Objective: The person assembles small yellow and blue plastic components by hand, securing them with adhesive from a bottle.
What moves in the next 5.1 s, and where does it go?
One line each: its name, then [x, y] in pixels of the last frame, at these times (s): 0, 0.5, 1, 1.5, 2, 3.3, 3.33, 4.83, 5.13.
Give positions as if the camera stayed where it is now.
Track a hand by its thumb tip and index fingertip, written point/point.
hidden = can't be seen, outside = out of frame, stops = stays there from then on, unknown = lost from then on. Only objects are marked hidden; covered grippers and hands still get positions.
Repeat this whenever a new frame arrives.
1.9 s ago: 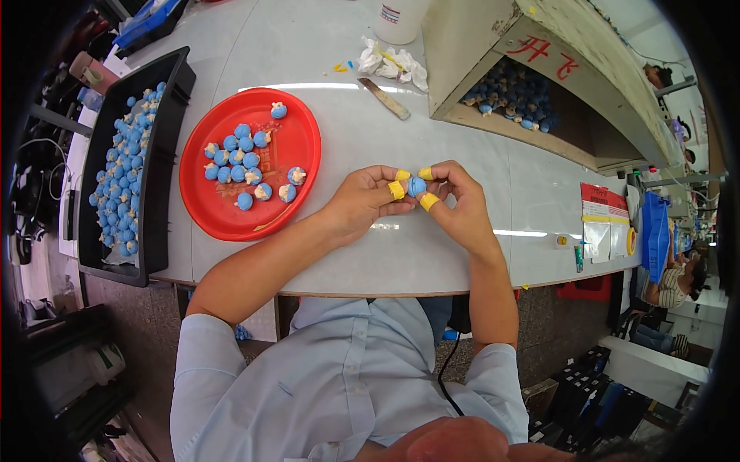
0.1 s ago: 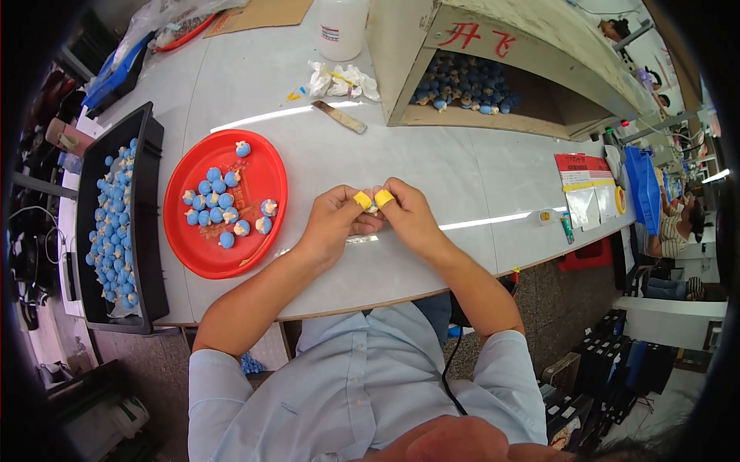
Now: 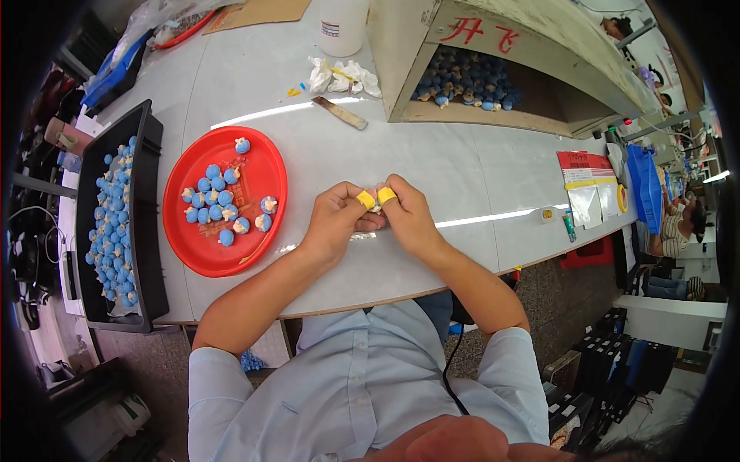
blue round toy figure: [376, 206] [376, 210] [378, 195] [381, 190] [378, 197] [373, 186] [370, 187] [352, 175] [245, 179]
left hand: [370, 190]/[372, 197] [372, 194]/[375, 200] [372, 188]/[374, 189] [374, 191]/[375, 185] [374, 200]/[374, 196] [364, 190]/[363, 184] [364, 190]/[363, 184] [348, 179]/[347, 169] [253, 182]/[243, 174]
right hand: [380, 190]/[385, 202] [383, 191]/[390, 203] [393, 179]/[391, 187] [393, 189]/[387, 182] [387, 196]/[384, 193] [619, 241]/[583, 171] [620, 234]/[583, 163] [492, 155]/[483, 140] [488, 142]/[494, 133]

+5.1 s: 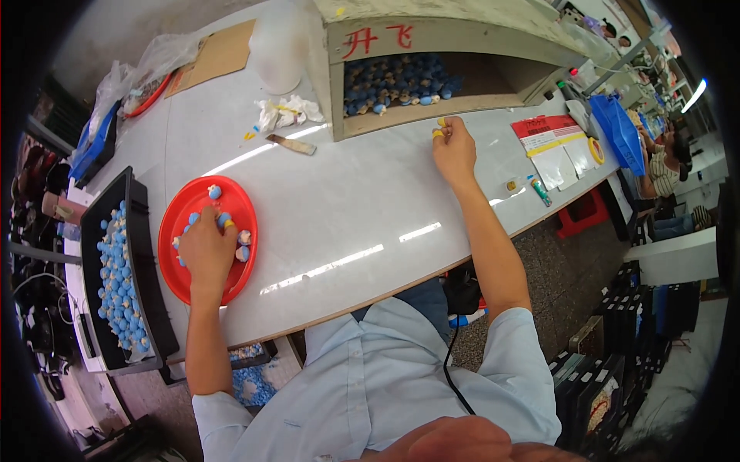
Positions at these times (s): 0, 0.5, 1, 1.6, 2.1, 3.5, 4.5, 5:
blue and cream toy head: hidden hidden [355, 184] [335, 219] [341, 224] [354, 242] [351, 236] [351, 236]
small glue bottle with blue nozzle: [508, 188] [508, 188] [508, 188] [508, 188] [511, 177] [388, 245] [387, 250] [387, 251]
left hand: [230, 221]/[220, 215] [227, 219]/[213, 204] [339, 221]/[332, 190] [339, 223]/[337, 208] [343, 225]/[347, 212] [355, 247]/[357, 235] [353, 237]/[353, 232] [352, 238]/[352, 232]
right hand: [438, 134]/[442, 124] [451, 99]/[454, 87] [366, 177]/[361, 164] [453, 190]/[475, 172] [496, 171]/[508, 171] [383, 246]/[387, 232] [380, 252]/[385, 239] [379, 252]/[384, 239]

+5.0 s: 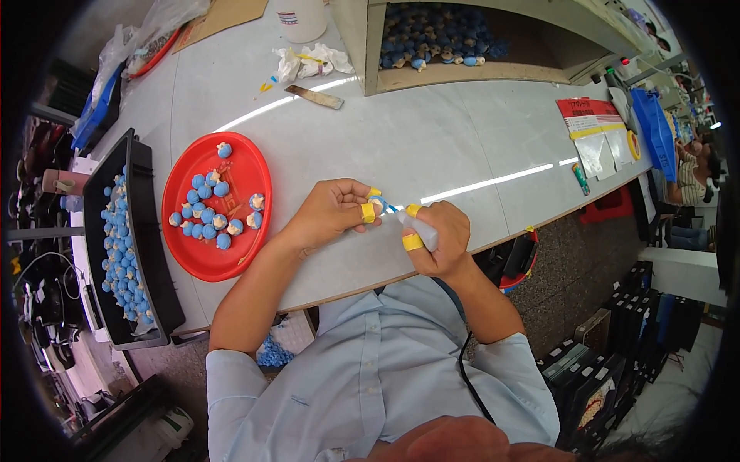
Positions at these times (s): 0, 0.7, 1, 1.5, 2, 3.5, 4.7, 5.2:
blue and cream toy head: [377, 204] [376, 204] [376, 200] [372, 196] [369, 192] [372, 185] [366, 178] [348, 166]
small blue toy part: hidden hidden hidden hidden hidden [437, 128] [436, 152] [361, 162]
small glue bottle with blue nozzle: [420, 228] [421, 230] [440, 221] [538, 165] [551, 170] stops
left hand: [378, 207]/[378, 199] [379, 207]/[379, 199] [375, 201]/[378, 195] [374, 199]/[374, 189] [371, 194]/[370, 181] [376, 187]/[373, 176] [367, 180]/[365, 169] [348, 162]/[347, 158]
right hand: [408, 226]/[416, 212] [409, 228]/[418, 216] [424, 223]/[437, 208] [531, 163]/[542, 155] [562, 168]/[584, 172] [447, 127]/[440, 113] [445, 159]/[444, 148] [366, 169]/[367, 153]

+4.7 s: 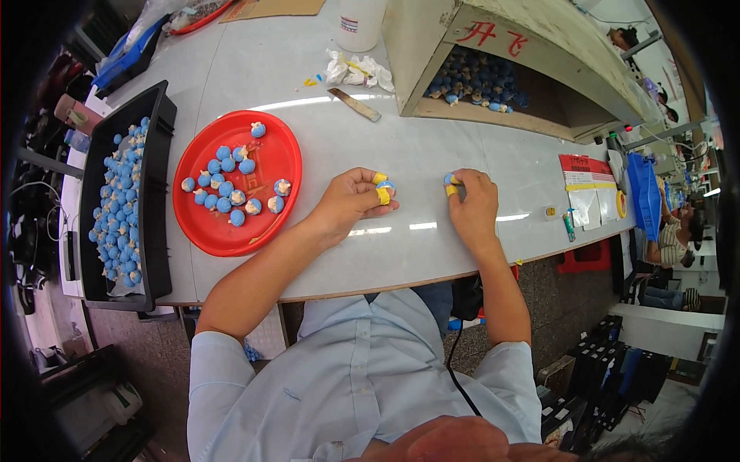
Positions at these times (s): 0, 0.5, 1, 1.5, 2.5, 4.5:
blue and cream toy head: [386, 189] [373, 175] [379, 172] [385, 174] [385, 177] [384, 196]
small blue toy part: [450, 180] [387, 174] [389, 172] [396, 174] [392, 178] hidden
left hand: [388, 191]/[386, 181] [374, 171]/[372, 168] [368, 167]/[373, 166] [375, 173]/[379, 166] [382, 175]/[385, 170] [382, 183]/[383, 187]
right hand: [456, 188]/[458, 178] [390, 181]/[394, 167] [395, 177]/[400, 163] [400, 178]/[404, 163] [402, 182]/[401, 169] [392, 177]/[399, 193]

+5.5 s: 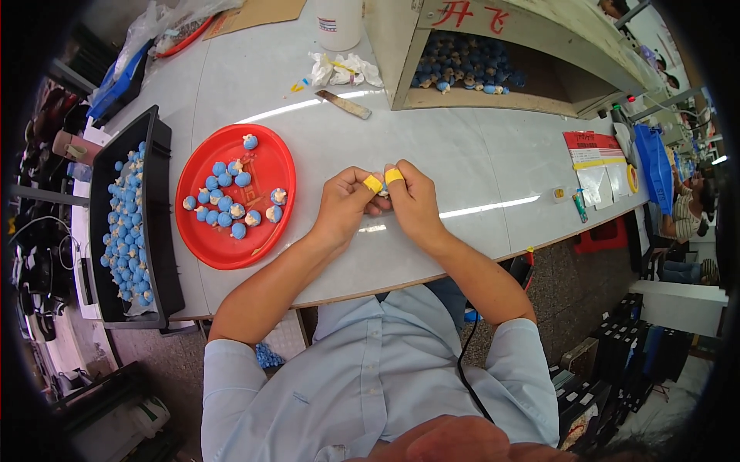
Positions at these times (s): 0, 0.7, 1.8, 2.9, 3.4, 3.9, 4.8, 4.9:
blue and cream toy head: [383, 191] [382, 172] [379, 182] stops
left hand: [379, 176]/[382, 181] [374, 172]/[376, 164] [376, 185]/[376, 179] [374, 182]/[376, 174] [372, 184]/[376, 178] [374, 181]/[377, 176] [378, 186]/[377, 182] [377, 186]/[377, 183]
right hand: [392, 169]/[398, 187] [396, 174]/[389, 164] [389, 184]/[389, 181] stops

